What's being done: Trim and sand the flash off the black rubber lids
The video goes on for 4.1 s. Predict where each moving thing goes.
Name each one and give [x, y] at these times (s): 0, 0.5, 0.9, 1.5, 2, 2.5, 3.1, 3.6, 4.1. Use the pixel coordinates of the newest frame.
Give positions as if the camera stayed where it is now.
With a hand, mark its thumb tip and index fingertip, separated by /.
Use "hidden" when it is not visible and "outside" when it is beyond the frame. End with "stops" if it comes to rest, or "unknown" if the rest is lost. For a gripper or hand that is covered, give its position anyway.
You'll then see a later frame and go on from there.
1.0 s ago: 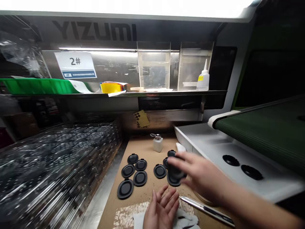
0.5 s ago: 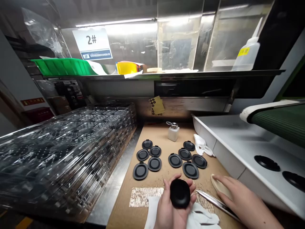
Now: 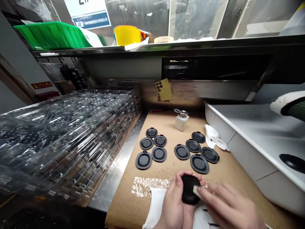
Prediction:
black rubber lid: [190, 189] [190, 189] [187, 192] [190, 190] [189, 190] [189, 189] [191, 192] [191, 192] [194, 194]
beige half-round sanding pad: [221, 191] [206, 199] [184, 177] [210, 187] [195, 172] [191, 202] [212, 180] [231, 176] [203, 187]
left hand: [175, 173]/[188, 175] [178, 173]/[189, 171] [173, 172]/[191, 174] [173, 172]/[191, 170] [174, 173]/[190, 168] [172, 174]/[192, 178] [175, 172]/[193, 175] [174, 172]/[192, 173] [179, 175]/[195, 175]

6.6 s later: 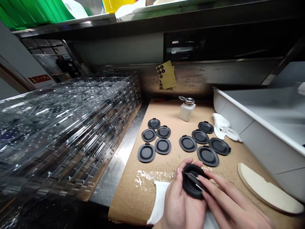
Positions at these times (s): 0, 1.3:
black rubber lid: [194, 181] [201, 187]
silver and black utility knife: [196, 182] [234, 187]
left hand: [179, 167]/[189, 161] [180, 167]/[201, 166]
right hand: [209, 198]/[201, 178] [241, 200]/[235, 180]

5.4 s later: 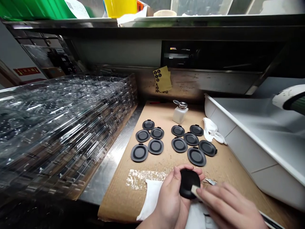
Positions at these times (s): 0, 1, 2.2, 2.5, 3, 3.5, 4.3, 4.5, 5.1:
beige half-round sanding pad: [197, 191] [199, 205] [187, 199] [181, 172] [201, 180] [205, 172] [200, 184] [194, 190] [202, 193]
left hand: [177, 167]/[191, 169] [175, 166]/[189, 169] [173, 166]/[189, 167] [171, 165]/[191, 167] stops
right hand: [208, 201]/[197, 186] [208, 210]/[198, 196] [200, 205]/[188, 197] [188, 181]/[180, 172] [206, 191]/[199, 176] [201, 179]/[199, 167] [200, 191]/[195, 178] [194, 191]/[189, 179] [205, 199]/[197, 188]

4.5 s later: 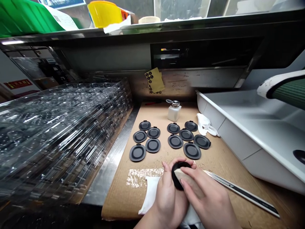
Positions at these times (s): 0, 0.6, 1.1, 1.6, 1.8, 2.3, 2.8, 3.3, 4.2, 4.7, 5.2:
black rubber lid: [181, 175] [183, 175] [183, 174] [186, 177] [186, 177] [184, 177] [189, 180] [185, 177] [202, 191] stops
beige half-round sanding pad: [186, 179] [194, 181] [182, 181] [189, 167] [203, 162] [186, 150] [194, 168] [213, 157] [229, 163] stops
silver and black utility knife: [242, 193] [242, 193] [242, 193] [242, 193] [242, 193] [242, 193] [242, 193] [242, 193] hidden hidden [243, 182]
left hand: [165, 162]/[184, 162] [166, 161]/[185, 161] [169, 162]/[187, 162] [170, 162]/[187, 162] [169, 161]/[186, 160] [170, 161]/[186, 158] [172, 161]/[191, 162] [174, 163]/[187, 158] [220, 208]/[212, 178] [217, 208]/[213, 178] [218, 206]/[210, 177]
right hand: [188, 181]/[183, 171] [199, 187]/[191, 178] [196, 196]/[185, 183] [203, 173]/[192, 165] [209, 171]/[199, 161] [192, 157]/[188, 150] [202, 166]/[194, 165] [215, 170]/[209, 160] unknown

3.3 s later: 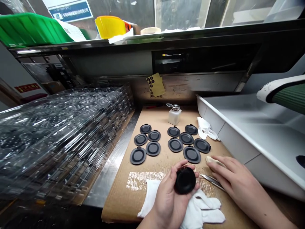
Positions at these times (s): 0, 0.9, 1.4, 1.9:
black rubber lid: [184, 181] [201, 196] stops
beige half-round sanding pad: [213, 162] [228, 167] stops
silver and black utility knife: [213, 182] hidden hidden [240, 187]
left hand: [173, 166]/[186, 162] [219, 213]/[211, 183] [216, 214]/[212, 183] [217, 211]/[209, 181]

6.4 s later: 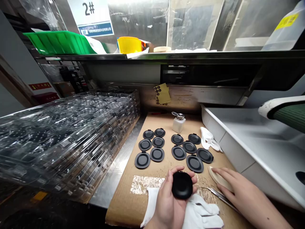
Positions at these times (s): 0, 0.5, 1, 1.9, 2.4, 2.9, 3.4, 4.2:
beige half-round sanding pad: [220, 179] [187, 185] [188, 190] [190, 191] [204, 178] [181, 192] [179, 170] [179, 169]
right hand: [217, 181]/[212, 169] [196, 205]/[184, 191] [205, 211]/[193, 196] [204, 210]/[192, 196] [211, 188]/[204, 175] [197, 207]/[186, 197] [185, 180]/[178, 172] [185, 181]/[179, 169]

